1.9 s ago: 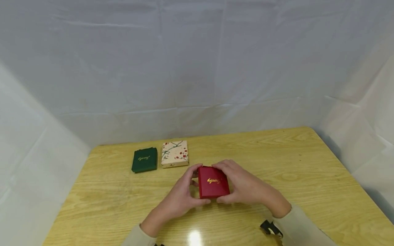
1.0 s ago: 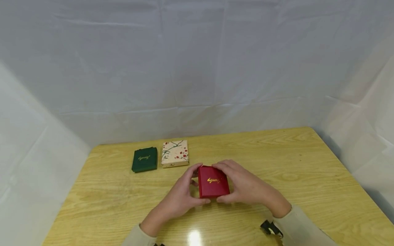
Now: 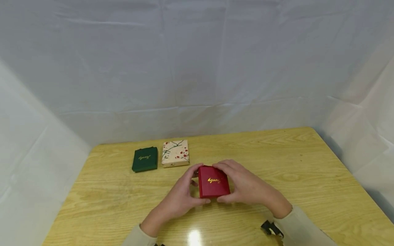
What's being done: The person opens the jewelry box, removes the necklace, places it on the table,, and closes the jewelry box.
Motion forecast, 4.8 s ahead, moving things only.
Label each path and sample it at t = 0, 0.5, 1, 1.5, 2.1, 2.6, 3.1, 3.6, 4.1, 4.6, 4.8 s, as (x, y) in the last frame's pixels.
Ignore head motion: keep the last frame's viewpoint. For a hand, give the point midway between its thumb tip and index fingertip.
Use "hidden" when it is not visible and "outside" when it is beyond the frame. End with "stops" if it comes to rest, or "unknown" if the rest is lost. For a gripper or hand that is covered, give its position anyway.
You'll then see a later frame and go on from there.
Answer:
red jewelry box lid with gold lettering: (214, 181) (214, 181) (214, 181) (213, 181) (213, 181) (215, 178) (229, 174) (249, 173) (266, 176) (276, 177) (278, 179)
red jewelry box base: hidden hidden hidden hidden hidden (201, 187) (210, 185) (210, 187) stops
black foam insert: hidden hidden hidden hidden hidden (201, 181) (209, 184) (210, 186) (209, 187) stops
left hand: (203, 179) (201, 178) (200, 178) (201, 178) (201, 178) (200, 178) (200, 181) (200, 183) (198, 184) (198, 186) (198, 187)
right hand: (209, 180) (210, 180) (209, 180) (209, 179) (209, 180) (212, 176) (225, 173) (243, 172) (260, 174) (270, 176) (272, 178)

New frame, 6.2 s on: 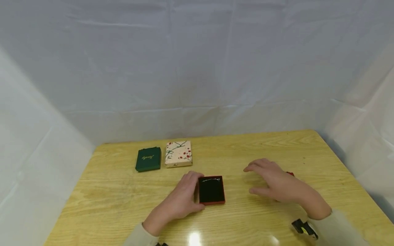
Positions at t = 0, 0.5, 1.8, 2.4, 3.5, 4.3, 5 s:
thin silver necklace: (211, 180) (212, 178) (211, 182) (211, 183) (211, 184) (211, 188) (212, 191)
right hand: (240, 179) (217, 183) (215, 179) (215, 179) (214, 177) (216, 181) (211, 178)

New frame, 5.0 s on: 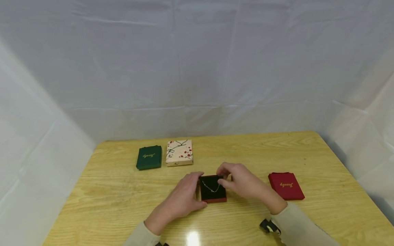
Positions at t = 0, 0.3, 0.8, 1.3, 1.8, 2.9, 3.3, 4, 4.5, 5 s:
red jewelry box base: (213, 189) (213, 190) (214, 194) (214, 195) (214, 198) stops
black foam insert: (213, 188) (213, 188) (213, 185) (214, 180) (213, 179) (211, 179) (210, 182) (213, 185) stops
thin silver necklace: (212, 190) (212, 191) (213, 187) (213, 182) (213, 182) (211, 180) (209, 179) (209, 174) (207, 171) (204, 171)
left hand: (200, 185) (200, 187) (200, 187) (202, 182) (200, 177) (199, 177) (199, 179) (201, 180) stops
right hand: (212, 178) (212, 178) (214, 173) (215, 168) (215, 167) (209, 181) (208, 183) (207, 172) (203, 166) (198, 166)

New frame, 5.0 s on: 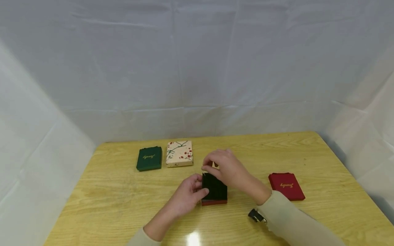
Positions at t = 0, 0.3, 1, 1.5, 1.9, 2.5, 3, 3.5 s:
black foam insert: (215, 187) (214, 187) (213, 184) (210, 182) (211, 183) (211, 184) (208, 181) (207, 180)
thin silver necklace: (204, 172) (206, 169) (220, 169) (223, 168) stops
left hand: (203, 183) (203, 183) (200, 181) (199, 180) (199, 180) (199, 180) (197, 178) (195, 177)
right hand: (198, 167) (200, 165) (211, 160) (218, 157) (219, 157) (215, 157) (214, 158) (218, 155)

